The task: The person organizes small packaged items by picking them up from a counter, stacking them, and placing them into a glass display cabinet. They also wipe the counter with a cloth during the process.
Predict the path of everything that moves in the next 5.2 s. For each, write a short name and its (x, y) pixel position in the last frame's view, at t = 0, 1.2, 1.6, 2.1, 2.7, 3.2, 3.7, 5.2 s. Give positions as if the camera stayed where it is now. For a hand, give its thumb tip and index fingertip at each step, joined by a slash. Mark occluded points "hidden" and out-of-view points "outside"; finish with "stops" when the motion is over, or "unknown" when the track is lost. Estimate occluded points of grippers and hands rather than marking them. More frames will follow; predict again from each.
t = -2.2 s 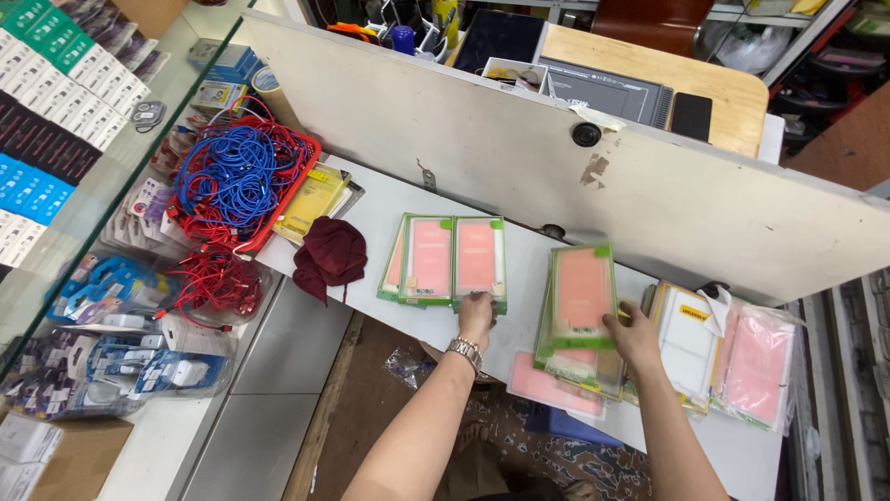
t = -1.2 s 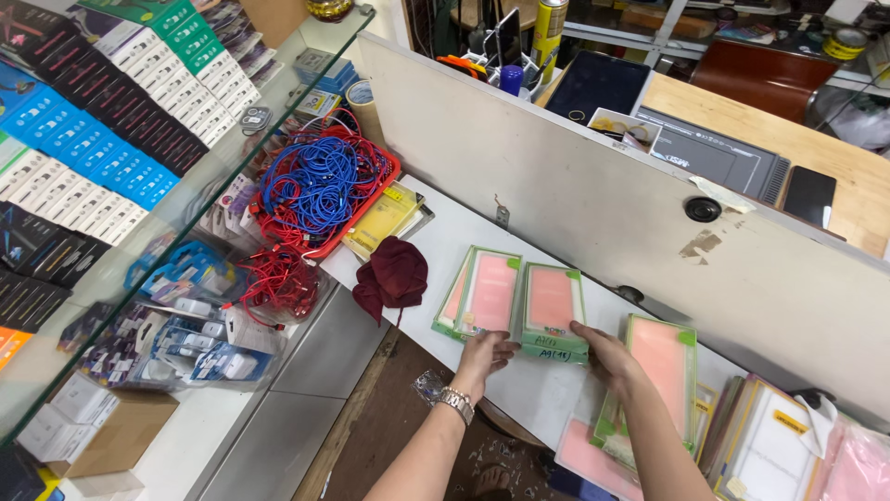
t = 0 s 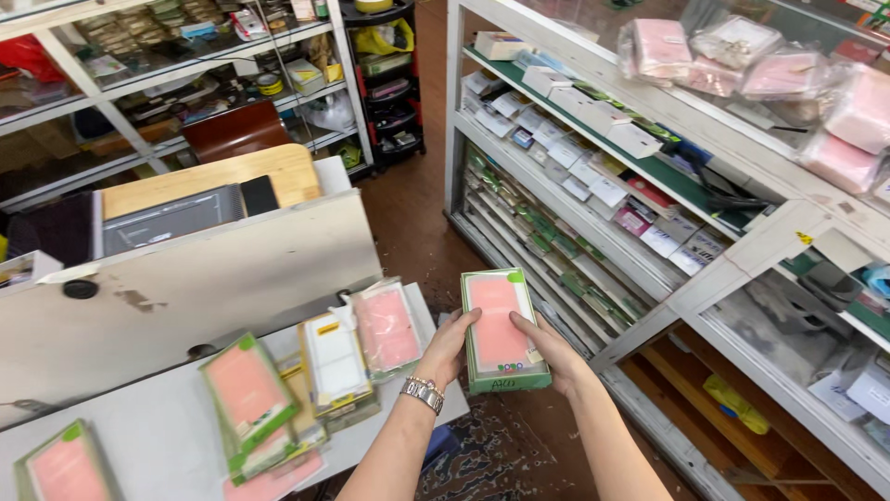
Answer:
stack of green boxes with pink phone cases: (501, 327) (559, 285) (558, 279) (570, 276) (570, 265) (561, 245) stops
green box with white phone case: hidden hidden (558, 246) (552, 239) (530, 244) (517, 250) (527, 264) hidden
left hand: (478, 311)/(480, 308) (547, 254)/(546, 255) (553, 235)/(555, 240) (541, 241)/(543, 242) (516, 252)/(513, 250) (505, 257)/(500, 254) (514, 269)/(505, 266) (533, 260)/(532, 259)
right hand: (516, 317)/(512, 310) (564, 287)/(572, 291) (565, 282)/(570, 283) (580, 282)/(581, 282) (582, 266)/(589, 264) (575, 248)/(582, 253) (560, 270)/(561, 266) (541, 269)/(538, 267)

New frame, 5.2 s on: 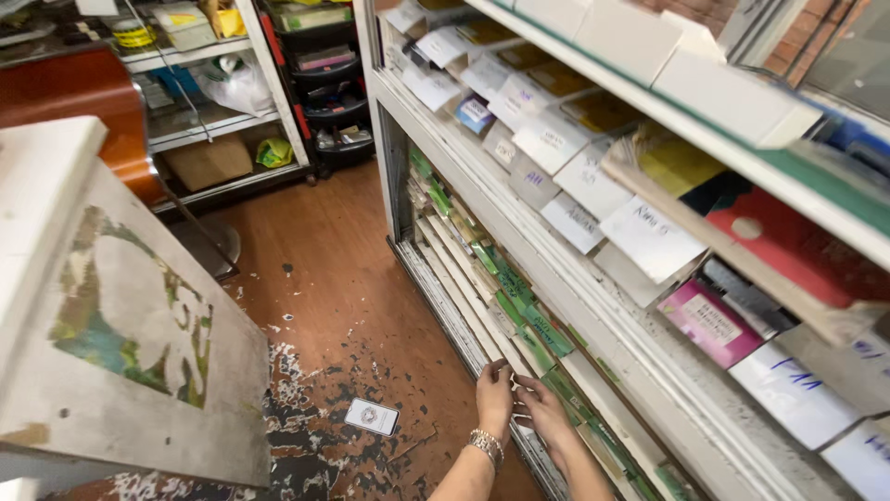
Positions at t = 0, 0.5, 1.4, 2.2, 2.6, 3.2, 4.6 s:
left hand: (504, 366)/(505, 361) (420, 402)/(446, 393) unknown
right hand: (520, 388)/(516, 379) (504, 388)/(489, 363) unknown

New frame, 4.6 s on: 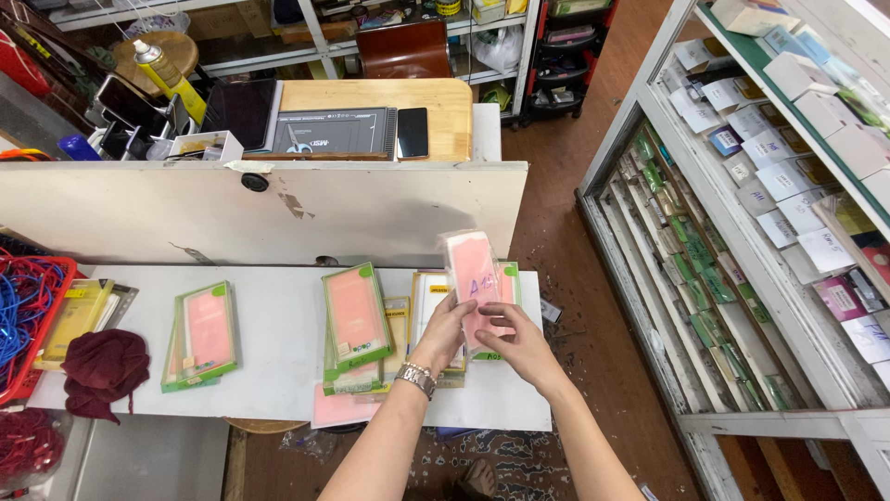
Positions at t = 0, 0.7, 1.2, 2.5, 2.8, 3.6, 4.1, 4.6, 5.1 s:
pink phone cases in clear plastic bag: (476, 285) (489, 298) (484, 298) (535, 369) (537, 370) (526, 325) (529, 361) (521, 367) (529, 366)
left hand: (477, 300)/(482, 290) (473, 293)/(478, 282) (468, 294)/(472, 290) (476, 336)/(488, 341) (476, 316)/(487, 321) (469, 322)/(480, 335) (469, 335)/(478, 350) (410, 310)/(407, 312) (418, 331)/(404, 329)
right hand: (481, 332)/(486, 309) (517, 321)/(514, 309) (506, 321)/(510, 293) (537, 390)/(566, 366) (538, 390)/(573, 368) (532, 332)/(546, 306) (529, 383)/(566, 370) (521, 385)/(552, 372) (518, 388)/(561, 385)

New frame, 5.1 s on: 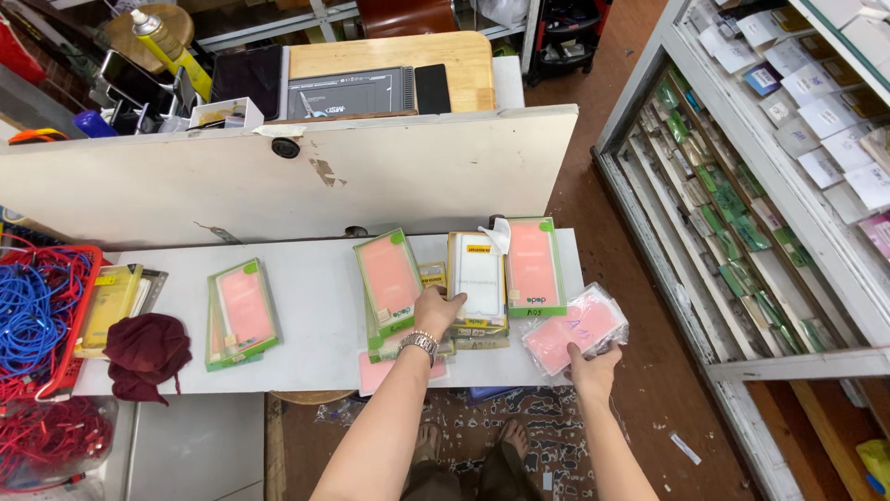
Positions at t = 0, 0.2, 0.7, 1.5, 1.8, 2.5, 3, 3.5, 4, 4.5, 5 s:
stack of yellow boxes with clear phone cases: (477, 278) (474, 275) (470, 275) (465, 261) (460, 264) (389, 281) (312, 294) (321, 305) (196, 342) stops
maroon cloth: (146, 355) (146, 355) (146, 355) (146, 355) (146, 355) (146, 355) (146, 355) (146, 355) (146, 355) (130, 362) (309, 304)
left hand: (465, 297)/(449, 296) (458, 286)/(448, 291) (454, 287)/(456, 288) (449, 257)/(450, 265) (448, 265)/(453, 272) (398, 291)/(406, 288) (352, 303)/(366, 308) (363, 316)/(368, 314) (237, 318)/(226, 309) (154, 339)/(154, 345) (209, 313)/(214, 312)
right hand: (570, 349)/(613, 344) (566, 355)/(616, 349) (572, 356)/(622, 355) (570, 340)/(605, 333) (531, 302)/(527, 298) (459, 307)/(457, 299) (436, 284)/(440, 279) (407, 304)/(411, 297) (352, 301)/(355, 295) (287, 318)/(293, 314) (318, 277)/(319, 265)

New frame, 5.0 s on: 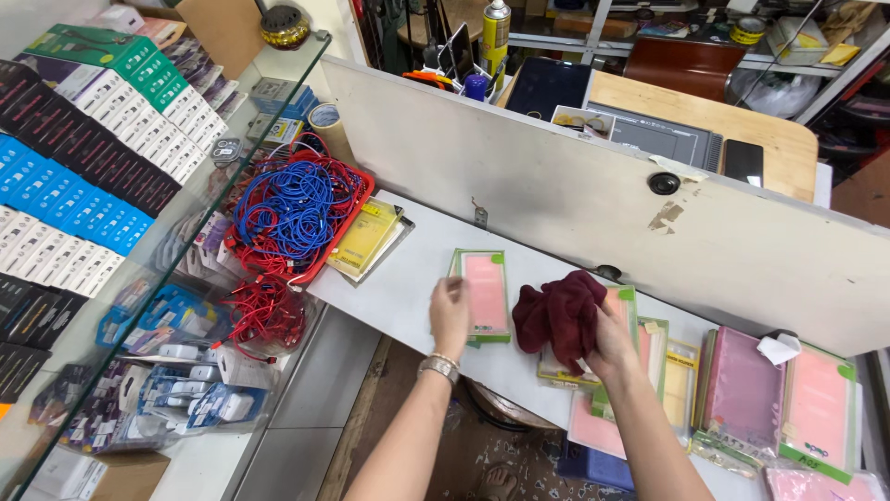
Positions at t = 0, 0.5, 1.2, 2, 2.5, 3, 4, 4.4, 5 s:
maroon cloth: (560, 319) (531, 309) (540, 310) (524, 321) (497, 320) (499, 281) (512, 343) (524, 326) (510, 317)
green box with pink phone case: (484, 294) (484, 294) (468, 303) (470, 302) (479, 289) (488, 347) (458, 307) (457, 297) (449, 295)
teal-edged box with pink phone case: (456, 273) (444, 296) (447, 309) (447, 309) (447, 309) (447, 309) (459, 331) (460, 320) (446, 310)
left hand: (466, 282)/(461, 281) (435, 307)/(430, 311) (440, 325)/(445, 332) (449, 320)/(445, 324) (470, 315)/(479, 313) (473, 337)/(475, 324) (447, 323)/(432, 327) (461, 309)/(468, 316) (446, 302)/(453, 306)
right hand: (583, 298)/(575, 285) (493, 327)/(506, 312) (485, 327)/(492, 324) (506, 329)/(519, 310) (483, 327)/(498, 304) (482, 298)/(496, 274) (498, 337)/(513, 319) (509, 329)/(519, 309) (521, 300)/(531, 283)

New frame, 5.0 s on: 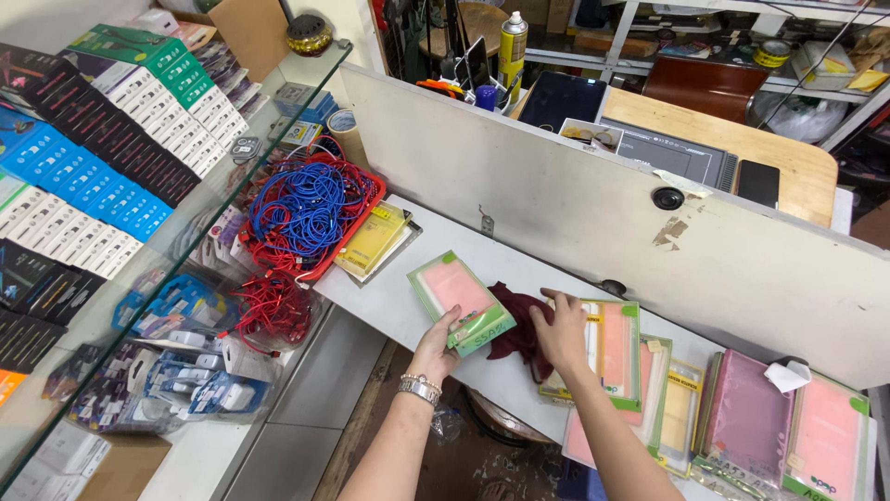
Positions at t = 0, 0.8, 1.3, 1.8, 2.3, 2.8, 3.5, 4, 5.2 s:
maroon cloth: (520, 327) (490, 313) stops
green box with pink phone case: (459, 298) (590, 313) (790, 435) (819, 477) (791, 468) outside outside outside outside
teal-edged box with pink phone case: (453, 310) (595, 357) (747, 436) (798, 487) (797, 467) outside outside outside outside
left hand: (456, 305)/(463, 310) (559, 303)/(576, 320) (707, 390)/(708, 383) (757, 428)/(756, 428) (767, 418)/(747, 411) outside/(880, 461) outside outside outside
right hand: (530, 308)/(541, 292) (609, 329)/(599, 325) (820, 471)/(799, 444) outside/(825, 493) outside/(836, 480) outside outside outside outside

